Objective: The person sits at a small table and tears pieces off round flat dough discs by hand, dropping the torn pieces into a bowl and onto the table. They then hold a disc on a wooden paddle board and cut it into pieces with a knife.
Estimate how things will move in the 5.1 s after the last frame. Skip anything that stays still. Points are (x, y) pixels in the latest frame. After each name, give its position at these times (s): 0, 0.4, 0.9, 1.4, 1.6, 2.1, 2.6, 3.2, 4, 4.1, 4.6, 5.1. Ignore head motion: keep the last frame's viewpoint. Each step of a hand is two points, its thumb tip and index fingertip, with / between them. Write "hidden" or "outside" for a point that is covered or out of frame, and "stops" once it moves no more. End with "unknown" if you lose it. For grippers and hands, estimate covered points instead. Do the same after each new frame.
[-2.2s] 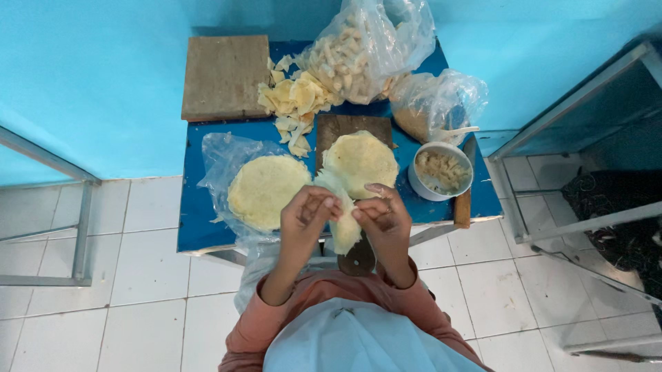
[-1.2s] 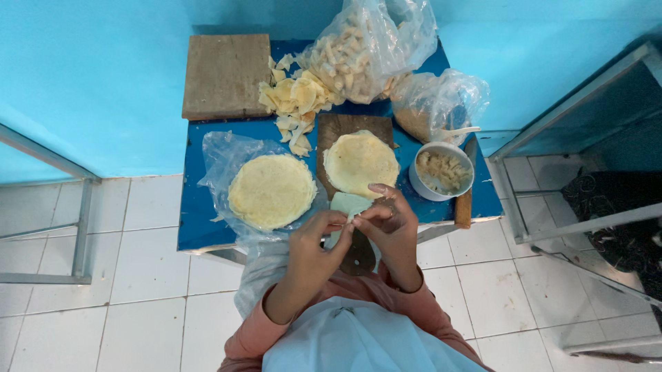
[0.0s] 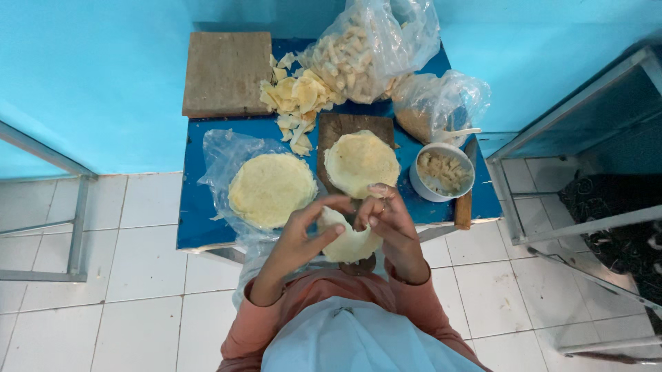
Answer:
thin round dough sheet: (350, 240) (354, 232) (350, 218) (354, 209) (344, 202) (346, 212) (341, 214) (348, 223) (345, 225) (343, 229) (346, 229) (348, 233)
left hand: (340, 227)/(342, 206) (335, 226)/(341, 224) (345, 214)/(347, 207) (346, 209)/(349, 206) (347, 214)/(350, 210) (351, 219)/(349, 216) (348, 225)/(342, 224) (343, 226)/(343, 227) (336, 220)/(332, 222) (338, 224)/(334, 217) (334, 227)/(333, 208) (331, 217)/(326, 220)
right hand: (370, 222)/(371, 188) (373, 198)/(386, 164) (352, 195)/(353, 158) (357, 212)/(374, 186) (354, 215)/(375, 185) (358, 215)/(373, 182) (350, 225)/(365, 191) (348, 229)/(358, 186) (352, 217)/(364, 188) (347, 227)/(361, 189) (353, 218)/(366, 186) (356, 216)/(368, 186)

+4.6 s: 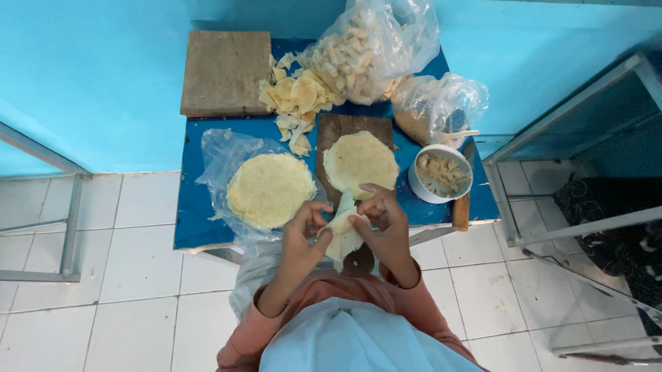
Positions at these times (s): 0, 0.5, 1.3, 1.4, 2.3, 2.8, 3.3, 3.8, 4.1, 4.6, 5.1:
thin round dough sheet: (343, 229) (345, 233) (341, 231) (343, 235) (347, 228) (348, 227) (347, 237) (347, 240) (347, 239) (348, 230) (368, 217)
left hand: (331, 227)/(331, 208) (328, 217)/(323, 220) (340, 224)/(330, 218) (335, 219)/(326, 221) (345, 231)/(337, 216) (344, 226)/(335, 214) (338, 222)/(335, 219) (339, 221)/(338, 218) (337, 222)/(334, 220) (349, 249)/(337, 215) (347, 233)/(348, 226)
right hand: (350, 219)/(363, 187) (353, 216)/(366, 187) (356, 223)/(363, 200) (360, 220)/(369, 195) (355, 225)/(367, 191) (360, 217)/(371, 186) (357, 225)/(367, 195) (346, 234)/(362, 190) (349, 227)/(364, 193) (363, 215)/(378, 185) (393, 210)/(409, 183)

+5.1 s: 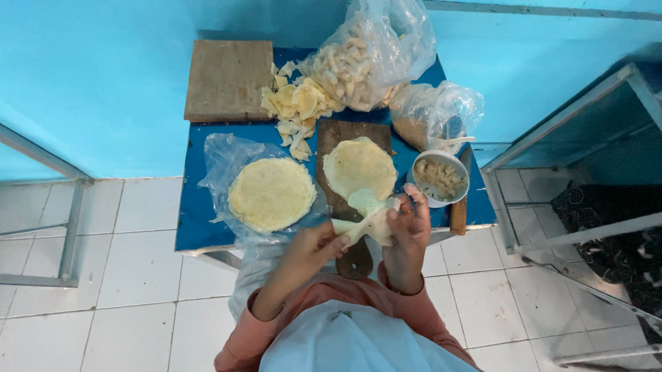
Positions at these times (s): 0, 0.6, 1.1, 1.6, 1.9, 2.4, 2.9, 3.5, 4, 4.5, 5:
thin round dough sheet: (367, 222) (347, 224) (352, 228) (349, 220) (350, 231) (352, 223) (349, 230) (349, 227) (351, 232) (348, 236) (342, 234)
left hand: (347, 238)/(348, 231) (352, 228)/(344, 213) (341, 224)/(332, 218) (332, 216)/(326, 215) (342, 223)/(338, 215) (334, 217)/(328, 218) (343, 222)/(337, 219) (351, 229)/(343, 213) (342, 222)/(340, 218) (343, 222)/(340, 215) (344, 232)/(343, 217)
right hand: (392, 215)/(407, 189) (356, 238)/(374, 197) (368, 218)/(382, 193) (369, 219)/(382, 193) (351, 230)/(362, 189) (365, 218)/(382, 182) (357, 229)/(372, 191) (361, 222)/(375, 193) (366, 219)/(377, 192) (358, 225)/(374, 192) (344, 248)/(354, 190)

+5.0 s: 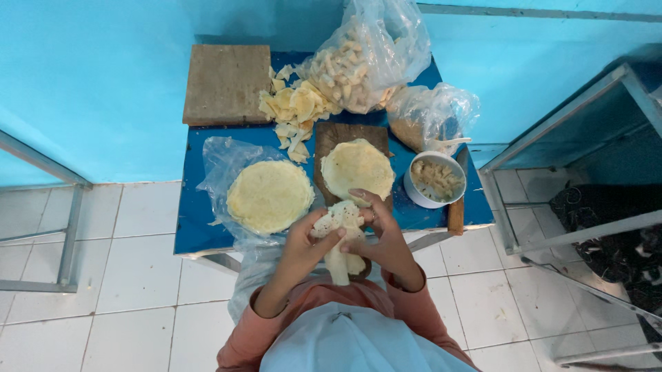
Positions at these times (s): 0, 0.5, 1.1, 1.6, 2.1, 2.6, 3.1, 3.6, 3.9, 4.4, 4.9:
thin round dough sheet: (340, 236) (346, 232) (365, 222) (371, 219) (389, 212) (373, 221) (366, 160) (359, 169) (366, 169) (355, 180) (355, 170)
thin round dough sheet: hidden hidden (324, 229) (319, 230) (286, 220) (268, 193) stops
left hand: (342, 233)/(342, 219) (334, 230)/(335, 220) (327, 234)/(323, 229) (314, 234)/(309, 232) (293, 221)/(291, 216) (349, 218)/(351, 193) (345, 149)/(339, 137) (329, 196)/(334, 192) (336, 192)/(338, 187) (332, 168)/(327, 165) (307, 154)/(304, 145)
right hand: (343, 250)/(353, 192) (358, 232)/(363, 191) (371, 223)/(381, 184) (381, 218)/(390, 182) (397, 210)/(411, 178) (381, 219)/(375, 190) (390, 144)/(394, 112) (375, 201)/(369, 184) (388, 193)/(388, 176) (373, 160)/(370, 131) (367, 157)/(367, 130)

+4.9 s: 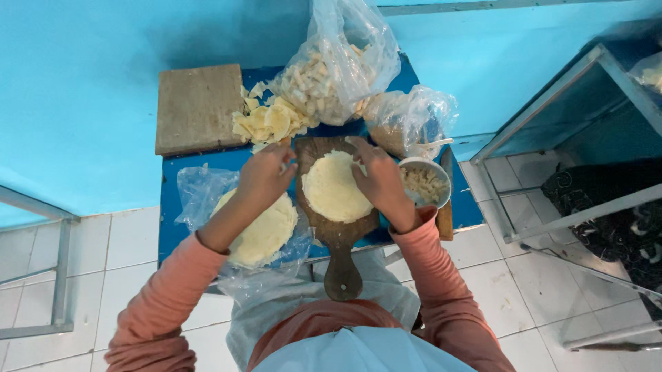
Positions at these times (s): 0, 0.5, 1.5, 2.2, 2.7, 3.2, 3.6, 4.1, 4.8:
thin round dough sheet: (337, 187) (342, 200) (342, 200) hidden hidden hidden hidden hidden hidden
thin round dough sheet: (259, 227) (264, 223) (342, 182) (341, 185) (339, 186) (341, 186) (339, 185) (348, 185) (348, 185)
knife with wooden handle: (446, 195) (446, 195) (446, 195) (446, 195) (446, 195) (450, 190) (502, 183) (358, 193) (348, 196)
left hand: (293, 168)/(289, 158) (270, 211)/(266, 205) (328, 159)/(330, 136) (326, 204)/(333, 191) (295, 213)/(294, 195) (321, 203)/(316, 191) (310, 167)/(310, 160) (340, 190)/(328, 158) (344, 189)/(330, 158)
right hand: (354, 164)/(350, 138) (311, 213)/(301, 190) (360, 152)/(361, 118) (368, 204)/(355, 187) (436, 204)/(459, 179) (441, 213)/(473, 176) (485, 210)/(527, 184) (368, 225)/(374, 192) (367, 222)/(363, 188)

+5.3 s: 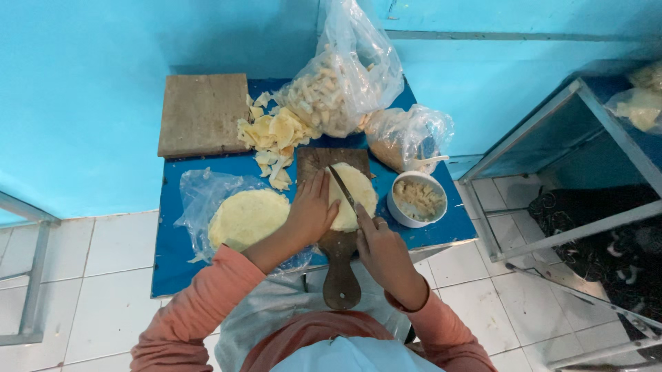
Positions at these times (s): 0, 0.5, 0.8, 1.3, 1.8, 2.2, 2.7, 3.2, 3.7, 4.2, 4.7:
knife with wooden handle: (353, 202) (351, 201) (343, 194) (351, 202) (344, 197) (345, 199) (349, 204) (351, 205) (351, 210) (351, 209) (359, 224)
right hand: (360, 235)/(360, 202) (361, 236)/(358, 202) (353, 229)/(351, 197) (356, 234)/(352, 201) (350, 227)/(348, 197) (351, 232)/(350, 200) (356, 234)/(353, 203) (359, 239)/(356, 207) (360, 244)/(358, 209) (360, 244)/(357, 211) (367, 258)/(364, 222)

